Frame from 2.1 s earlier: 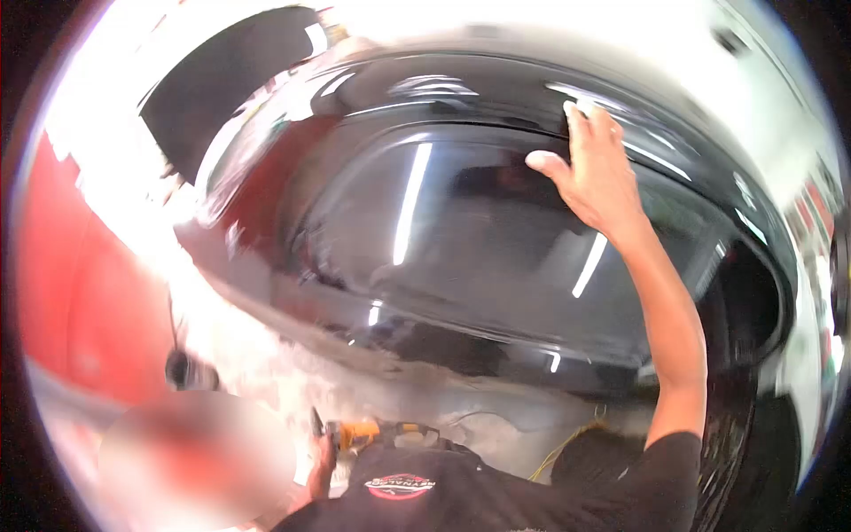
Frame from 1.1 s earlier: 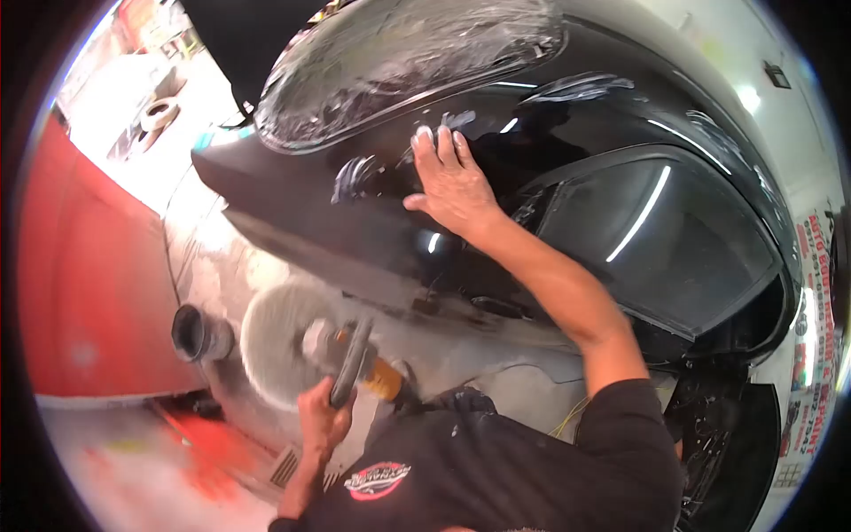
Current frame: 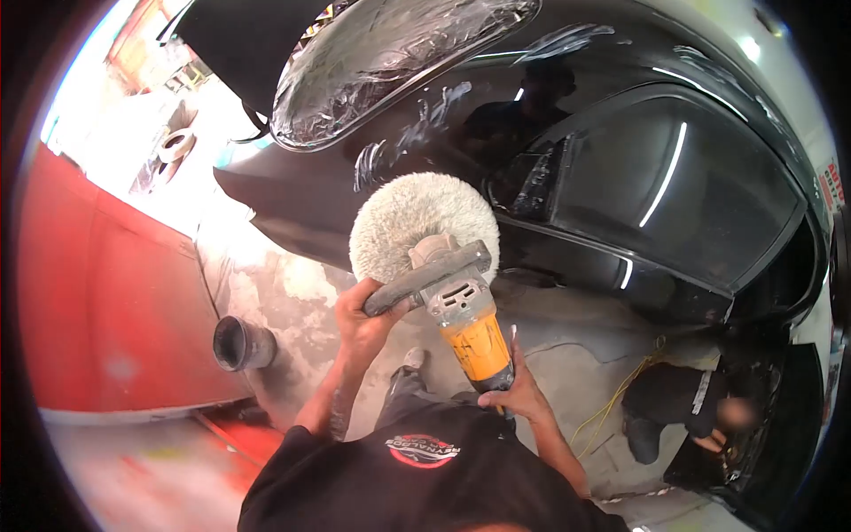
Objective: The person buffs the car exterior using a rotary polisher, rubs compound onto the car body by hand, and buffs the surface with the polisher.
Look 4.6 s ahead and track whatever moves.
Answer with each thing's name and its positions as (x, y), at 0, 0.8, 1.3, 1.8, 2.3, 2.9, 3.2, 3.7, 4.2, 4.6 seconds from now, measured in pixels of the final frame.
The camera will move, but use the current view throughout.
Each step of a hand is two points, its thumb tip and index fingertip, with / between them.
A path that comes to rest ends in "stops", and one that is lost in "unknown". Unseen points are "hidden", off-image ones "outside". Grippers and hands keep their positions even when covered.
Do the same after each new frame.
yellow rotary polisher with white pad: (456, 298) (468, 191) (407, 225) (552, 120) (350, 241) (373, 231) (445, 257) (472, 244) (502, 226) (628, 133)
left hand: (403, 302)/(390, 303) (381, 148)/(367, 158) (334, 204)/(325, 213) (478, 55)/(467, 52) (291, 231)/(287, 242) (307, 206)/(300, 217) (379, 219)/(365, 217) (408, 209)/(393, 199) (441, 182)/(423, 175) (592, 41)/(573, 20)
right hand: (477, 398)/(505, 338) (456, 332)/(516, 290) (431, 344)/(482, 296) (515, 297)/(584, 256) (397, 335)/(431, 287) (407, 339)/(450, 289) (433, 358)/(483, 323) (443, 354)/(497, 317) (476, 341)/(531, 305) (556, 292)/(612, 255)

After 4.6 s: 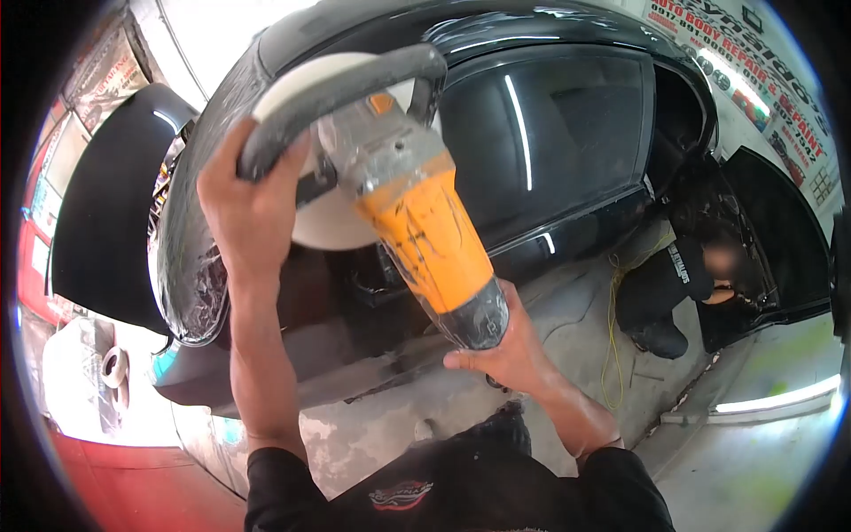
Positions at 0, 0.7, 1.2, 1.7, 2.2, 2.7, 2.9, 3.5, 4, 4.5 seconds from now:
yellow rotary polisher with white pad: (402, 188) (689, 101) (698, 63) (707, 45) (665, 4) (720, 67) (743, 91) (700, 149) (457, 359) (610, 147)
left hand: (303, 141)/(280, 131) (686, 49)/(675, 41) (681, 17)/(669, 13) outside outside outside (728, 50)/(717, 46) (603, 163)/(582, 157) (373, 443)/(384, 438) (472, 17)/(395, 28)
right hand: (445, 361)/(480, 284) (680, 179)/(679, 163) (734, 140)/(730, 128) (765, 134)/(747, 94) (772, 140)/(726, 51) (771, 163)/(748, 95) (775, 174)/(766, 113) (765, 232)/(739, 119) (613, 317)/(580, 250) (655, 311)/(639, 212)

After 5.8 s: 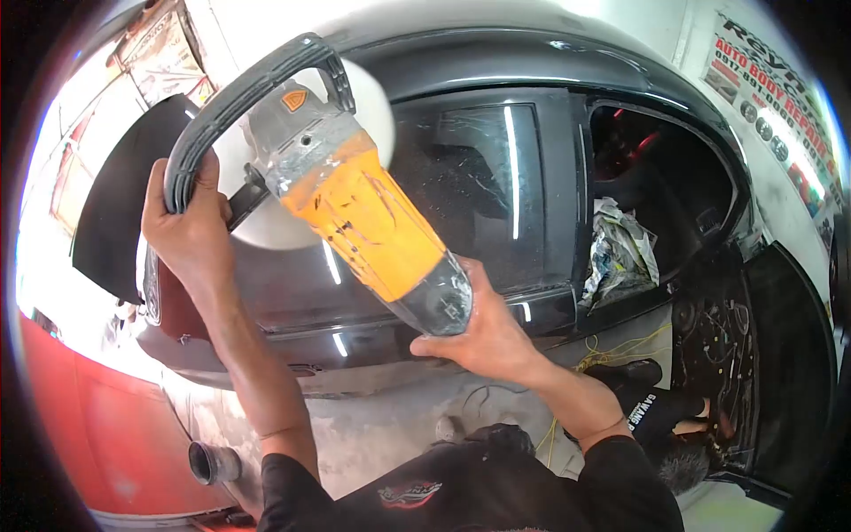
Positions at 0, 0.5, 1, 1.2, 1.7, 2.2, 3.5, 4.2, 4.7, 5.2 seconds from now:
yellow rotary polisher with white pad: (338, 192) (685, 159) (761, 174) (754, 129) (559, 3) (474, 19) (358, 101) (685, 45) (764, 149) (601, 98)
left hand: (215, 147)/(211, 151) (683, 67)/(666, 55) (761, 119)/(757, 112) (742, 71)/(735, 62) outside outside (218, 91)/(215, 95) outside (740, 74)/(732, 63) (467, 10)/(452, 8)
right hand: (420, 346)/(453, 261) (646, 286)/(658, 246) (753, 247)/(751, 241) (767, 212)/(763, 205) (669, 132)/(644, 97) (589, 163)/(571, 132) (508, 240)/(506, 149) (736, 151)/(725, 138) (768, 224)/(766, 209) (666, 258)/(657, 185)

